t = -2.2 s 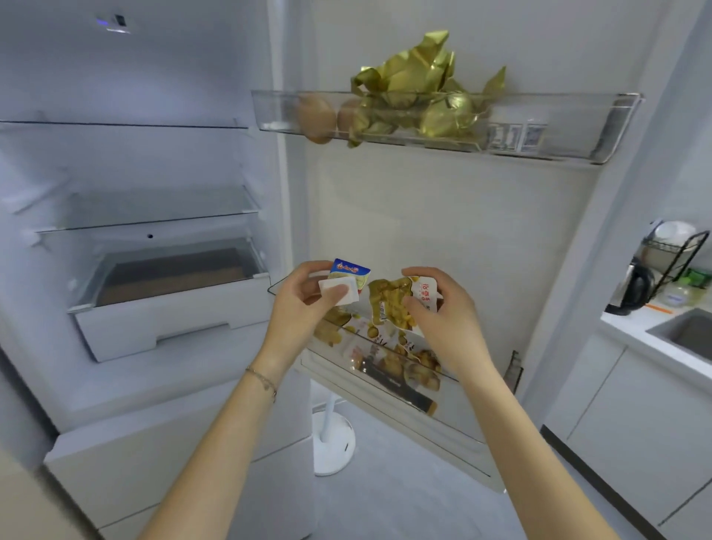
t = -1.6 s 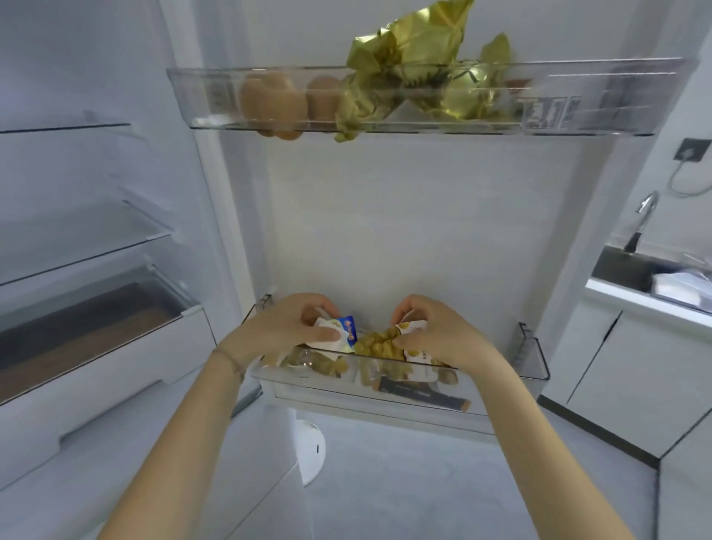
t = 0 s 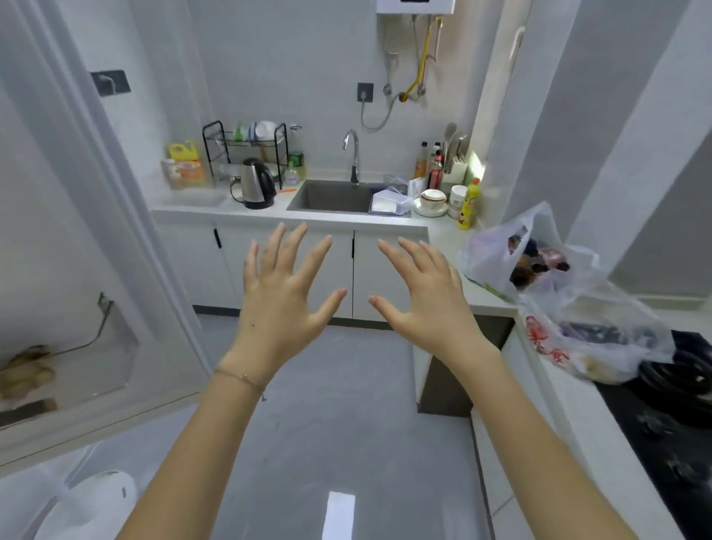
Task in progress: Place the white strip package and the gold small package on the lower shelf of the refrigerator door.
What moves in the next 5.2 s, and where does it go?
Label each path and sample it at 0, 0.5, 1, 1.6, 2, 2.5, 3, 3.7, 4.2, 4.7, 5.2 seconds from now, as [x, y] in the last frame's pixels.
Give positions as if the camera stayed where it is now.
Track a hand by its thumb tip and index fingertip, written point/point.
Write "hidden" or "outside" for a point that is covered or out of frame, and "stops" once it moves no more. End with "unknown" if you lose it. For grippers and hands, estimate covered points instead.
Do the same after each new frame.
small gold package: hidden hidden hidden hidden hidden [583, 353] [583, 353] [581, 350] [588, 335] [609, 317] [620, 322]
left hand: [341, 287]/[327, 240] [497, 240]/[489, 206] [549, 254]/[552, 235] [578, 291]/[578, 285] [566, 312]/[566, 316] [556, 325]/[571, 321] [553, 333]/[569, 331] [544, 337]/[568, 330] [549, 327]/[564, 328] [559, 324]/[570, 326] [564, 327]/[573, 331]
right hand: [371, 294]/[382, 236] [523, 253]/[546, 217] [579, 275]/[607, 252] [596, 310]/[612, 296] [592, 330]/[593, 325] [586, 354]/[597, 347] [577, 360]/[598, 355] [573, 357]/[603, 352] [579, 339]/[604, 338] [594, 319]/[614, 324] [604, 324]/[624, 330]

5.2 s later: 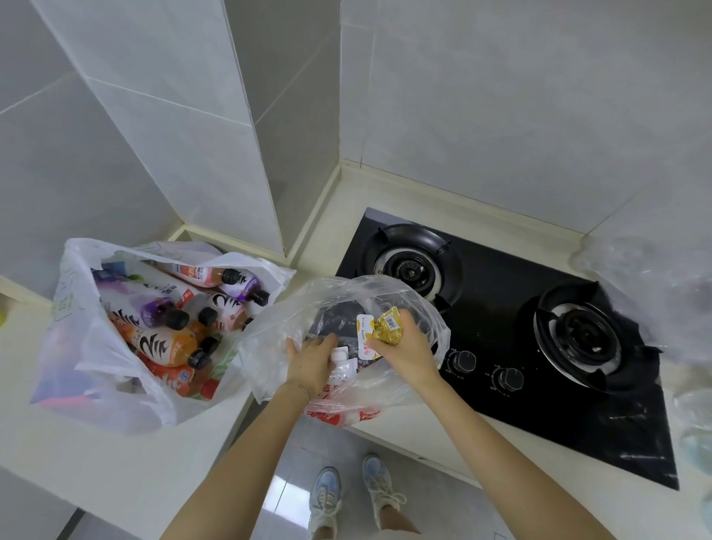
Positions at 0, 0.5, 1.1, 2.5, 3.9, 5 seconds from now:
white strip package: [343, 367] [346, 359] [328, 319] outside hidden hidden
small gold package: [380, 331] [385, 324] [379, 311] hidden hidden hidden
left hand: [325, 358]/[334, 350] [324, 353]/[330, 353] [318, 313]/[323, 309] unknown
right hand: [368, 342]/[385, 326] [373, 335]/[391, 312] [366, 318]/[385, 299] unknown

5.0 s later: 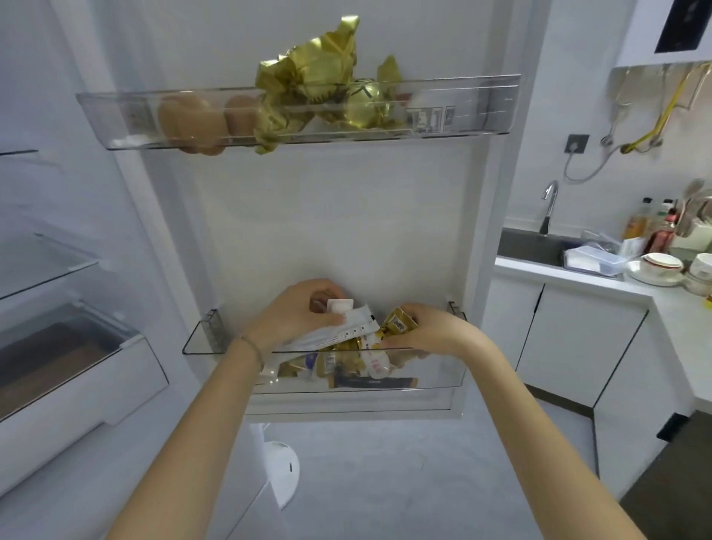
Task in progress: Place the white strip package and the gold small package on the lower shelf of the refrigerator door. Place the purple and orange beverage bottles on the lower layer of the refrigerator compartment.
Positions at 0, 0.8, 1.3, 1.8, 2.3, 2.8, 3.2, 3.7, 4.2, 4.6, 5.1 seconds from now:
white strip package: [336, 332] [282, 335] [282, 335] [282, 335] hidden hidden hidden hidden hidden hidden hidden
small gold package: [393, 331] [400, 356] [400, 356] [400, 356] hidden hidden hidden hidden hidden hidden hidden
left hand: [343, 318]/[345, 301] [336, 331]/[334, 299] [416, 314]/[411, 280] [689, 374]/[673, 310] outside outside outside outside outside outside outside
right hand: [378, 342]/[392, 336] [388, 328]/[396, 301] [452, 338]/[473, 290] outside outside outside outside outside outside outside outside

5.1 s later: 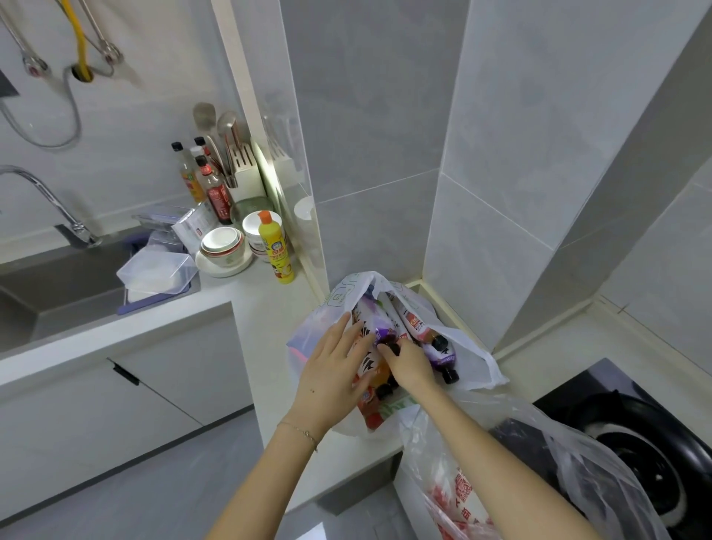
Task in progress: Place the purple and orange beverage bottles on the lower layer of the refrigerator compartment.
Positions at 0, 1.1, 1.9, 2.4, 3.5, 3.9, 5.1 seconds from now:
purple beverage bottle: [376, 322] [428, 351] [261, 337] [297, 383] [294, 375] [306, 371] outside
orange beverage bottle: [376, 371] [376, 371] [376, 371] [376, 363] [388, 345] [393, 347] outside
left hand: [374, 365]/[372, 339] [457, 378]/[437, 332] [294, 345]/[240, 300] [327, 388]/[286, 359] [324, 380]/[282, 348] [336, 382]/[294, 344] outside
right hand: [379, 342]/[386, 350] [447, 325]/[457, 335] [373, 370]/[377, 348] [363, 393]/[383, 389] [402, 337]/[412, 334] [418, 329]/[426, 324] [284, 514]/[285, 497]

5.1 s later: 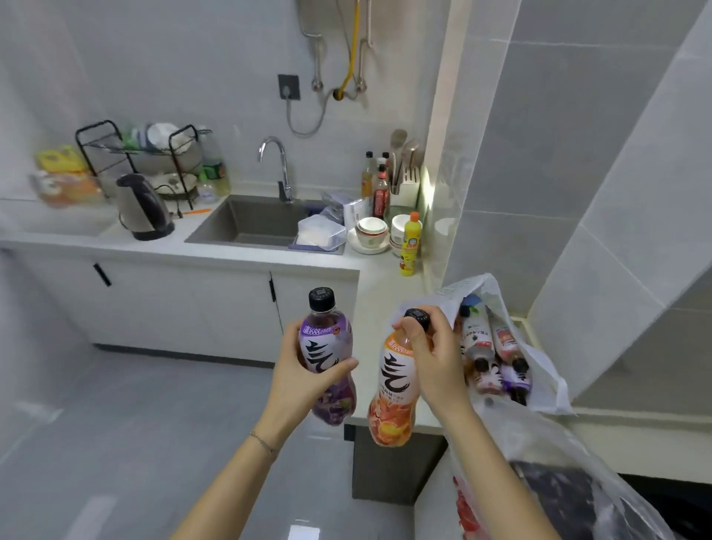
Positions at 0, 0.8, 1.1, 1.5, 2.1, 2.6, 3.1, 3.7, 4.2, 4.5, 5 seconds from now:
left hand: [358, 365]/[323, 324] outside unknown
right hand: [401, 318]/[398, 320] outside unknown

